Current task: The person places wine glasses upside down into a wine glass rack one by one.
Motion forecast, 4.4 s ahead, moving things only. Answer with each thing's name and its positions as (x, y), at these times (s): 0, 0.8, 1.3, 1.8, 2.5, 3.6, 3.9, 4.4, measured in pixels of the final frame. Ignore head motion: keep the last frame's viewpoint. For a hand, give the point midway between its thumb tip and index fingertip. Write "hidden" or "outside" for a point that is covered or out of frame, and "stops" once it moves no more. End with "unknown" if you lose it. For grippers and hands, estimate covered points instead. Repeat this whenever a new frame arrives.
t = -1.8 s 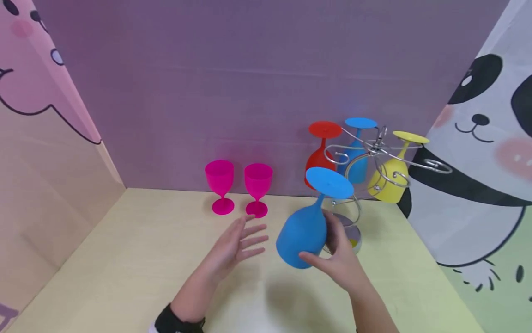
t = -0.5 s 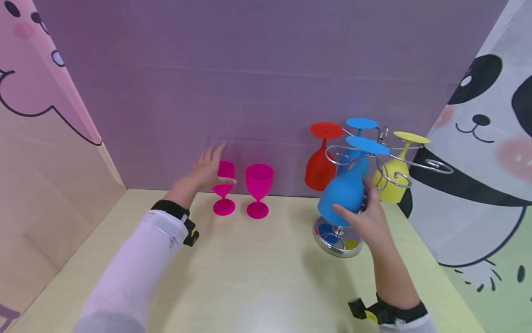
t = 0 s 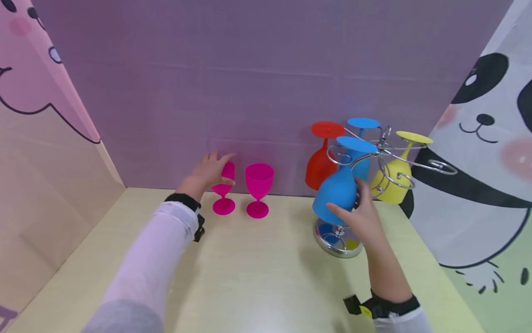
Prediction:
blue plastic wine glass: (339, 189) (324, 191) stops
right hand: (344, 187) (329, 191) (331, 195) (330, 194) (335, 195) (345, 203) (348, 204) (377, 151)

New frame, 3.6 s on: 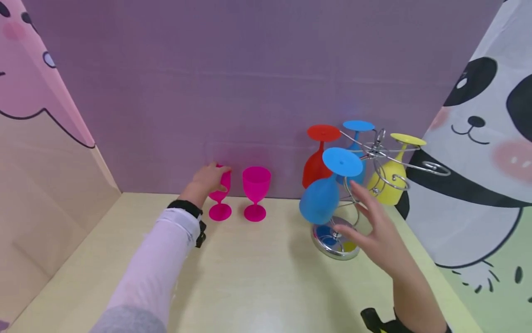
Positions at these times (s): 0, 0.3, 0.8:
right hand: (342, 204) (345, 206) (372, 152)

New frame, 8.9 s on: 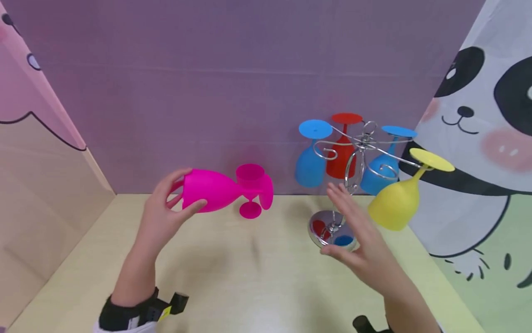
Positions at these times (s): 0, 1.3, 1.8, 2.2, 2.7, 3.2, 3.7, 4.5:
pink plastic wine glass: (219, 191) (262, 222) (282, 237) (283, 242) stops
left hand: (200, 185) (235, 216) (262, 227) (271, 233) (273, 237) stops
right hand: (321, 217) (302, 227) (293, 233) (292, 234) (289, 238) stops

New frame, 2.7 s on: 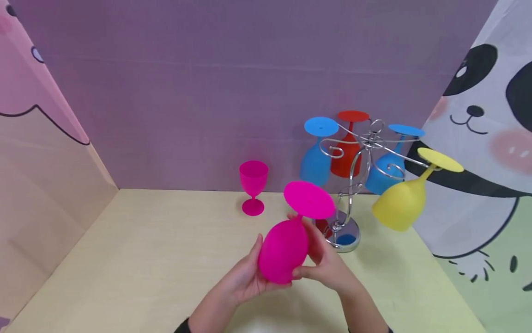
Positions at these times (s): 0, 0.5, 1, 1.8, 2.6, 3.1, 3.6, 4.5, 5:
pink plastic wine glass: (288, 242) (286, 241) (287, 242) (286, 242) (311, 219) (330, 193) (332, 181) (317, 182) (318, 185)
left hand: (277, 235) (277, 235) (278, 236) (278, 236) (242, 209) (238, 167) (260, 160) (267, 166) (268, 173)
right hand: (293, 237) (292, 240) (292, 240) (293, 240) (314, 220) (334, 194) (337, 182) (322, 184) (321, 187)

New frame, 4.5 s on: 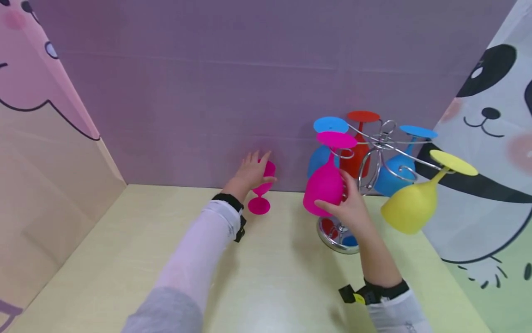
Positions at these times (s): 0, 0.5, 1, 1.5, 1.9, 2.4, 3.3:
right hand: (330, 184) (329, 188) (333, 191) (337, 188) (336, 188) (336, 186) (366, 180)

